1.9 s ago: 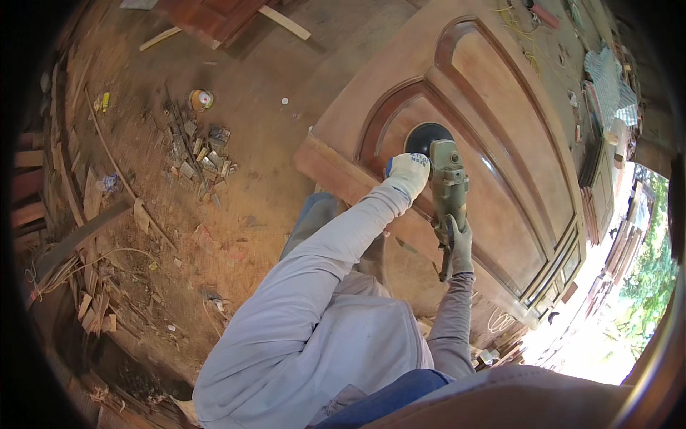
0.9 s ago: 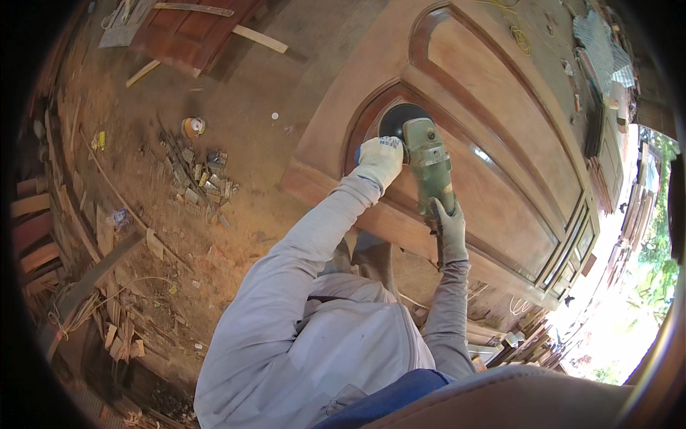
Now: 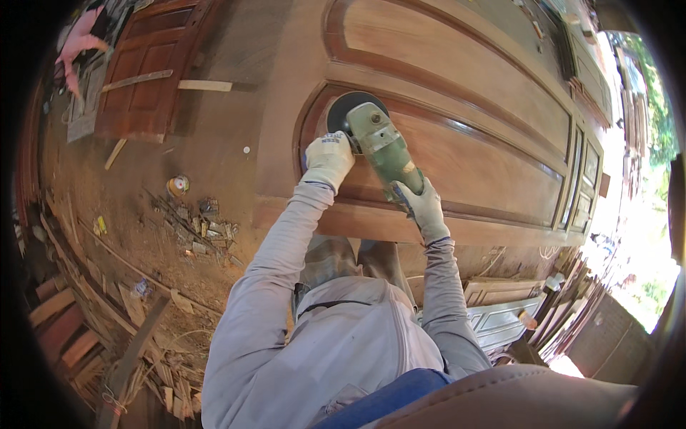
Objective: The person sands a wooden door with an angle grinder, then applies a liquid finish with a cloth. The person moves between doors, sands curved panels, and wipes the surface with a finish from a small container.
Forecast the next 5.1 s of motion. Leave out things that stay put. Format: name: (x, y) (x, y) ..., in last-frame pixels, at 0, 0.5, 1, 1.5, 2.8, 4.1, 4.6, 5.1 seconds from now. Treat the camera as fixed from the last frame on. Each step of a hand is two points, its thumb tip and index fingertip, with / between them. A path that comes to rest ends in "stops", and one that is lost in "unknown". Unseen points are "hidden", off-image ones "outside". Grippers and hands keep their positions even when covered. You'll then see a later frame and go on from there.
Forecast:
green angle grinder with sanding disc: (382, 147) (461, 183) (387, 157) (452, 174) (427, 158) (380, 146) (452, 169) (394, 174)
left hand: (344, 147)/(343, 147) (435, 164)/(433, 167) (354, 152)/(348, 149) (424, 166)/(419, 164) (396, 156)/(387, 154) (344, 148)/(339, 147) (426, 154)/(424, 153) (360, 176)/(352, 176)
right hand: (398, 185)/(409, 178) (457, 211)/(454, 213) (404, 196)/(416, 192) (458, 206)/(462, 205) (442, 190)/(446, 188) (399, 181)/(410, 177) (456, 198)/(452, 203) (407, 209)/(418, 200)

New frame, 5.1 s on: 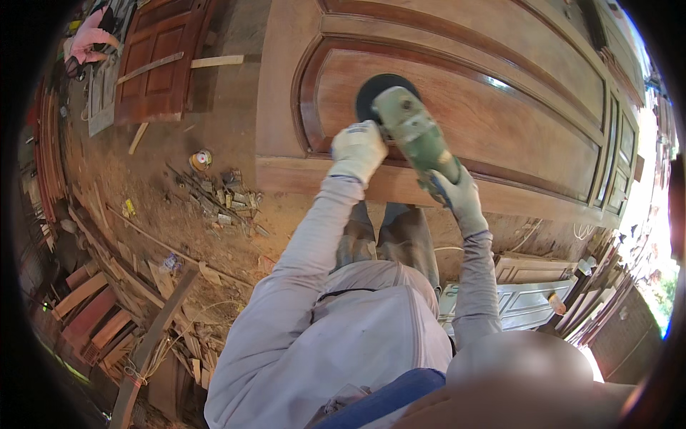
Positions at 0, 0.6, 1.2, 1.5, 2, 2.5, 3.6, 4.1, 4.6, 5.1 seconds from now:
green angle grinder with sanding disc: (416, 134) (418, 136) (385, 129) (433, 140) (519, 165) (545, 174) (534, 163) (489, 170) (490, 165) (472, 110)
left hand: (377, 137)/(369, 138) (379, 138)/(374, 139) (347, 133)/(341, 134) (399, 143)/(390, 141) (497, 164)/(490, 162) (528, 162)/(525, 160) (515, 153)/(510, 150) (462, 174)/(455, 165) (458, 172)/(448, 162) (436, 119)/(422, 116)
right hand: (431, 173)/(445, 164) (436, 171)/(448, 161) (406, 167)/(425, 157) (451, 178)/(462, 169) (528, 198)/(527, 192) (544, 200)/(538, 201) (539, 191)/(537, 189) (509, 202)/(498, 189) (516, 204)/(510, 177) (501, 160)/(515, 130)

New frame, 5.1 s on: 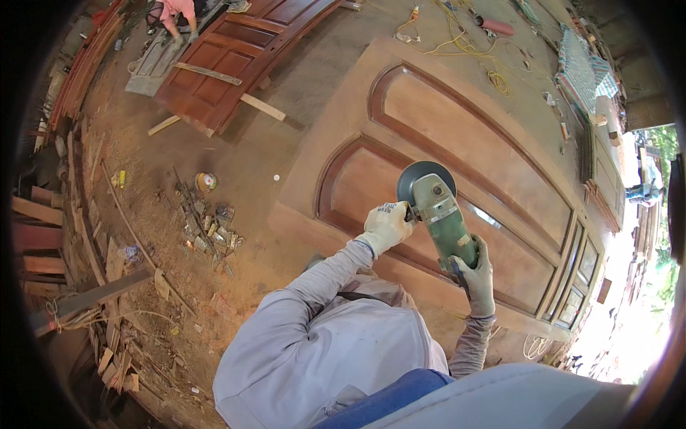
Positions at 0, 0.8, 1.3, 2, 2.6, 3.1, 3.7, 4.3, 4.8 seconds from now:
green angle grinder with sanding disc: (443, 218) (434, 140) (455, 150) (426, 138) (426, 124) (431, 117) (472, 154) (414, 133) (466, 173)
left hand: (415, 219)/(405, 215) (409, 133)/(404, 128) (430, 147)/(428, 146) (399, 137)/(396, 137) (397, 117)/(395, 119) (401, 107)/(399, 108) (453, 137)/(453, 140) (385, 126)/(380, 126) (441, 163)/(438, 163)
right hand: (454, 257)/(472, 238) (442, 159)/(448, 160) (463, 170)/(466, 174) (438, 159)/(447, 162) (434, 147)/(441, 154) (437, 132)/(441, 144) (476, 169)/(476, 179) (421, 150)/(430, 159) (469, 191)/(474, 198)

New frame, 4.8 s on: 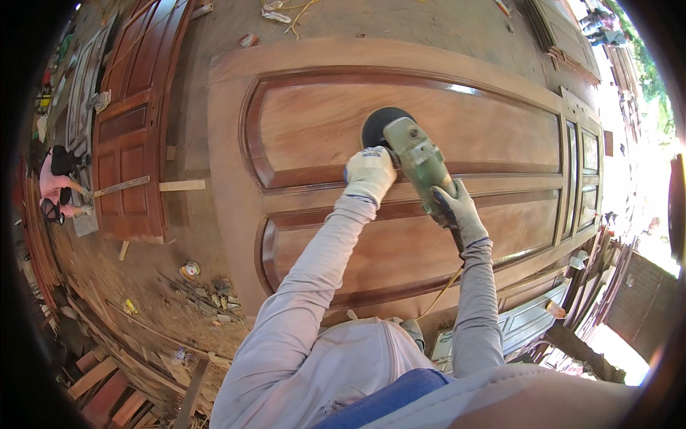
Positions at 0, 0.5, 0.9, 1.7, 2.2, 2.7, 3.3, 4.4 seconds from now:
green angle grinder with sanding disc: (420, 162) (451, 159) (364, 147) (350, 247) (389, 280) (399, 289) (400, 271) (445, 235)
left hand: (384, 166)/(380, 165) (420, 154)/(415, 151) (326, 148)/(317, 143) (329, 262)/(320, 251) (381, 309)/(371, 300) (381, 309)/(372, 305) (392, 193)/(400, 190) (458, 306)/(460, 295)
right hand: (433, 188)/(442, 185) (460, 186)/(463, 189) (379, 185)/(398, 180) (344, 302)/(353, 278) (377, 320)/(388, 288) (389, 319)/(411, 292) (404, 316)/(396, 294) (442, 257)/(423, 261)

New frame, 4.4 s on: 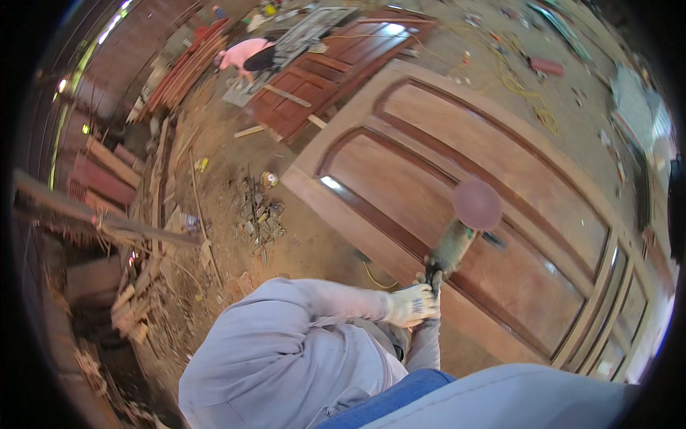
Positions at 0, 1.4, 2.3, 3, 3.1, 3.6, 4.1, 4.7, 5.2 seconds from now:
left hand: (424, 319)/(433, 310) (242, 297)/(248, 303) (229, 166)/(232, 172) (271, 147)/(269, 149) (263, 143)/(260, 143) (260, 146)/(258, 149) (303, 114)/(300, 117) (303, 113)/(299, 120) (360, 55)/(359, 57)
right hand: (443, 270)/(426, 266) (330, 215)/(352, 201) (313, 187)/(341, 187) (361, 196)/(371, 200) (347, 177)/(348, 180) (322, 130)/(321, 130) (394, 88)/(411, 78) (398, 104)/(410, 98) (396, 119)/(410, 123)

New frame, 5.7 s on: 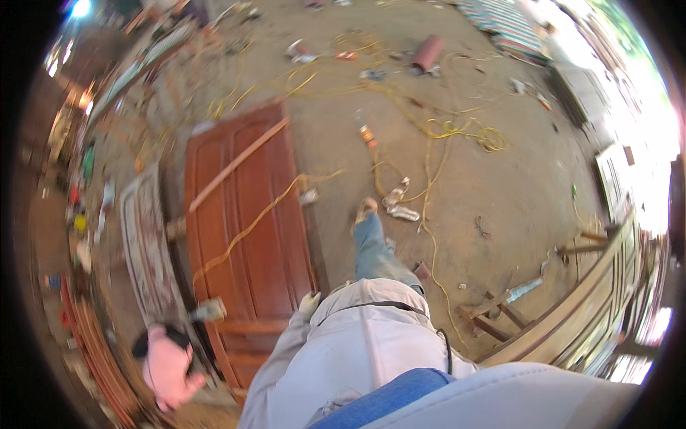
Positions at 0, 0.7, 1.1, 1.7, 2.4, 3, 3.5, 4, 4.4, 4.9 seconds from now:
left hand: (323, 292)/(321, 294) (336, 177)/(331, 179) (312, 162)/(305, 166) (309, 175)/(305, 179) (314, 180)/(311, 185) (316, 171)/(310, 177) (316, 171)/(311, 176) (317, 171)/(312, 175) (319, 170)/(311, 175) (311, 177)/(307, 183)
right hand: (421, 323)/(423, 321) (417, 163)/(418, 158) (393, 178)/(397, 175) (388, 168)/(392, 169) (388, 181)/(395, 183) (386, 181)/(395, 183) (385, 179)/(394, 181) (386, 179)/(394, 182) (390, 178)/(397, 179) (382, 165)/(388, 167)

